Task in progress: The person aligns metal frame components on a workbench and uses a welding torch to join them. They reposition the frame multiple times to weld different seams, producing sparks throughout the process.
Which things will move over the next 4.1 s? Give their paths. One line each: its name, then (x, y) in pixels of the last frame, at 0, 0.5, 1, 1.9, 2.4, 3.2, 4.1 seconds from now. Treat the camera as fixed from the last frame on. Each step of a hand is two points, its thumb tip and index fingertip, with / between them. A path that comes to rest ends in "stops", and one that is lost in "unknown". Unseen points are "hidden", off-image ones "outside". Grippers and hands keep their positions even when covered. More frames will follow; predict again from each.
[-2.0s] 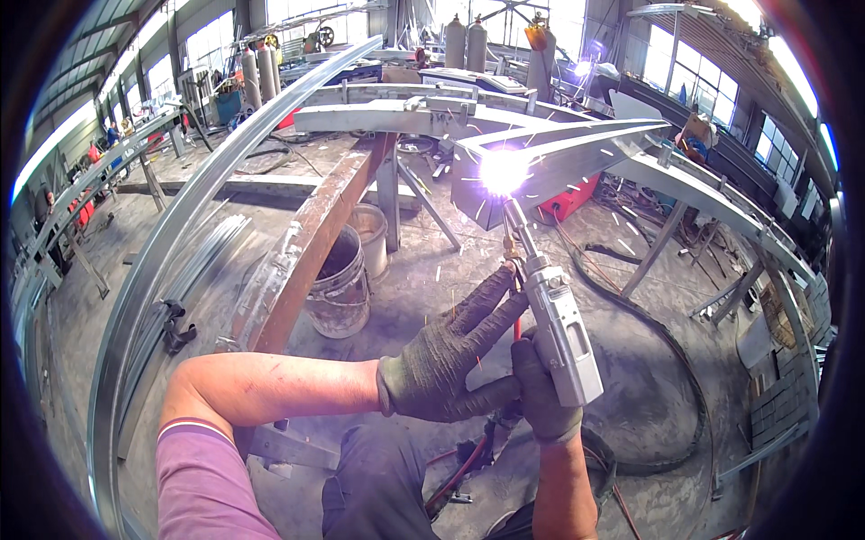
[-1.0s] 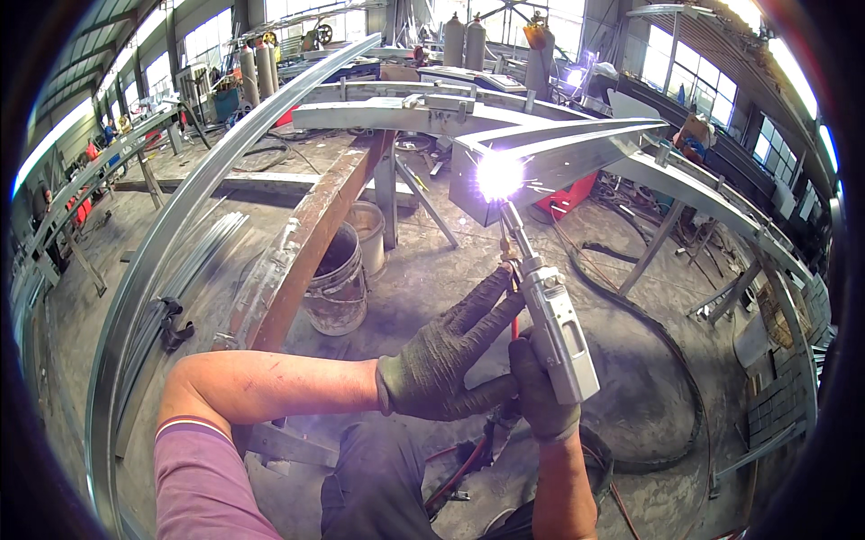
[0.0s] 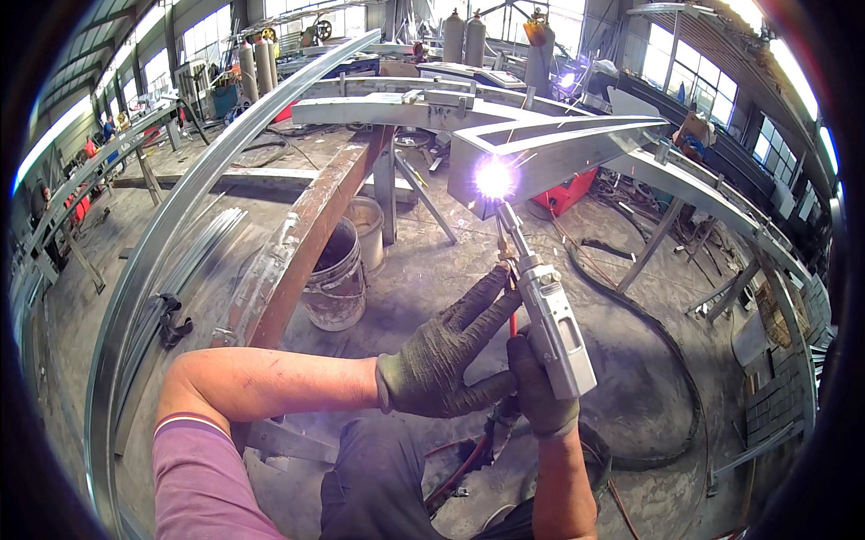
silver handheld laser welding torch: (550, 305) (548, 305) (548, 307) (545, 309) (549, 317) (588, 294) (537, 293)
left hand: (510, 383)/(521, 282) (509, 383)/(519, 283) (510, 385)/(520, 285) (509, 385)/(516, 288) (509, 395)/(516, 298) (508, 347)/(499, 272) (516, 356)/(490, 263)
right hand: (514, 343)/(514, 342) (510, 345)/(513, 344) (510, 347)/(513, 347) (508, 349)/(511, 349) (513, 357)/(517, 355) (535, 331)/(542, 319) (492, 331)/(492, 322)

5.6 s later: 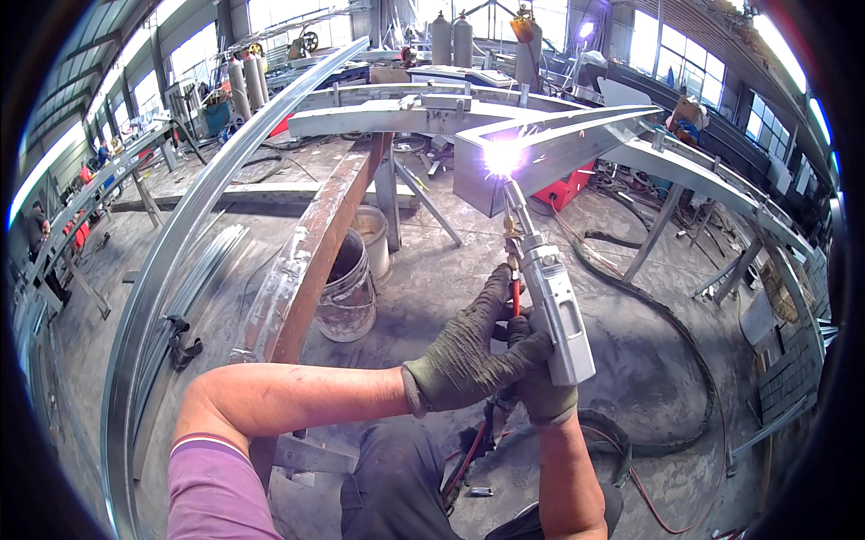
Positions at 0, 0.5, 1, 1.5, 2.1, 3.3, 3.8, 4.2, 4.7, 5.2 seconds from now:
silver handheld laser welding torch: (551, 288) (552, 288) (548, 312) (542, 309) (543, 305) (543, 306) (543, 307) (541, 310) (546, 315) (543, 308)
left hand: (544, 350)/(506, 262) (546, 352)/(512, 263) (542, 351)/(521, 286) (540, 345)/(518, 283) (538, 342)/(515, 279) (540, 342)/(519, 284) stops
right hand: (507, 333)/(509, 327) (513, 332)/(513, 328) (509, 359)/(513, 350) (503, 351)/(508, 340) (503, 349)/(507, 340) (509, 347)/(508, 345) (509, 350)/(509, 344) (503, 353)/(507, 343) stops

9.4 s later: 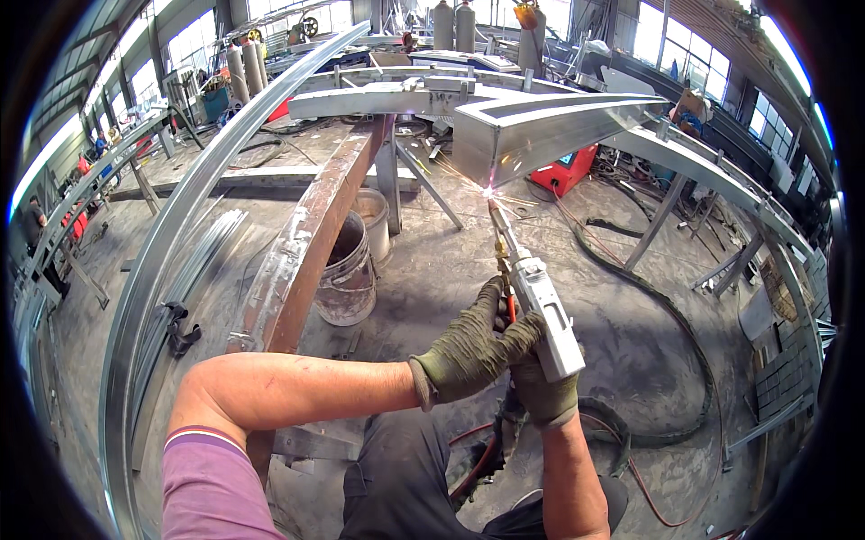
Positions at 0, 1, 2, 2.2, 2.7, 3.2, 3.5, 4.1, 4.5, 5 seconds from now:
silver handheld laser welding torch: (539, 292) (544, 278) (540, 272) (540, 272) (540, 272) (579, 278) (576, 273) (473, 281) (399, 286) (395, 292)
left hand: (535, 321)/(525, 289) (549, 318)/(529, 257) (544, 311)/(523, 254) (546, 312)/(521, 250) (547, 313)/(521, 256) (566, 350)/(530, 261) (568, 338)/(534, 265) (550, 420)/(548, 397) (537, 406)/(533, 391) (542, 408)/(539, 393)
right hand: (504, 337)/(511, 323) (504, 325)/(508, 317) (503, 320)/(504, 316) (505, 319)/(505, 317) (503, 322)/(503, 320) (547, 338)/(548, 321) (557, 332)/(551, 317) (475, 316)/(470, 308) (392, 324)/(395, 321) (387, 327)/(389, 329)

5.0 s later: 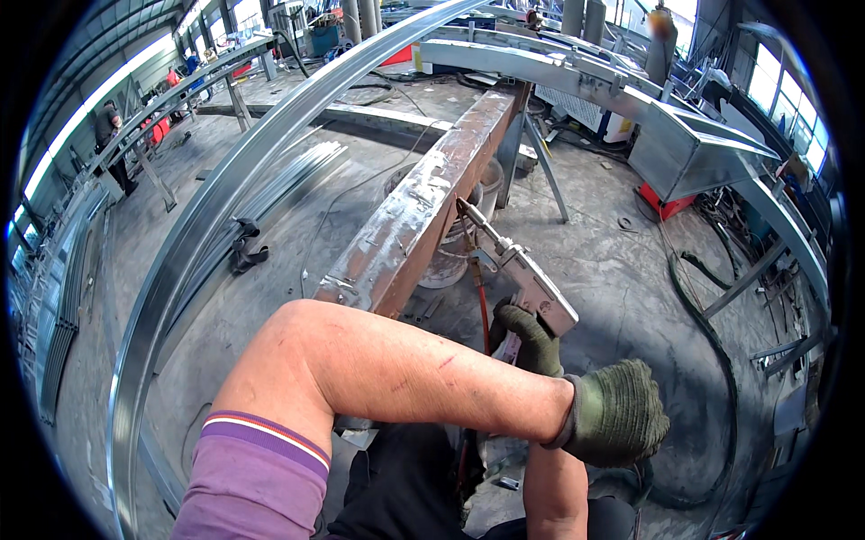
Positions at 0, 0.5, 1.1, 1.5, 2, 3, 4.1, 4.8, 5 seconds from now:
silver handheld laser welding torch: (524, 275) (524, 275) (520, 284) (556, 299) (696, 311) (668, 310) stops
left hand: (630, 442)/(632, 426) (633, 446)/(636, 430) (634, 443)/(634, 428) (637, 433)/(649, 406) (675, 374)/(687, 268) (673, 338)/(651, 263) stops
right hand: (504, 311)/(504, 313) (502, 313)/(503, 311) (498, 328)/(503, 321) (538, 336)/(540, 324) (660, 359)/(652, 338) (622, 339)/(627, 320) (614, 342)/(618, 324) stops

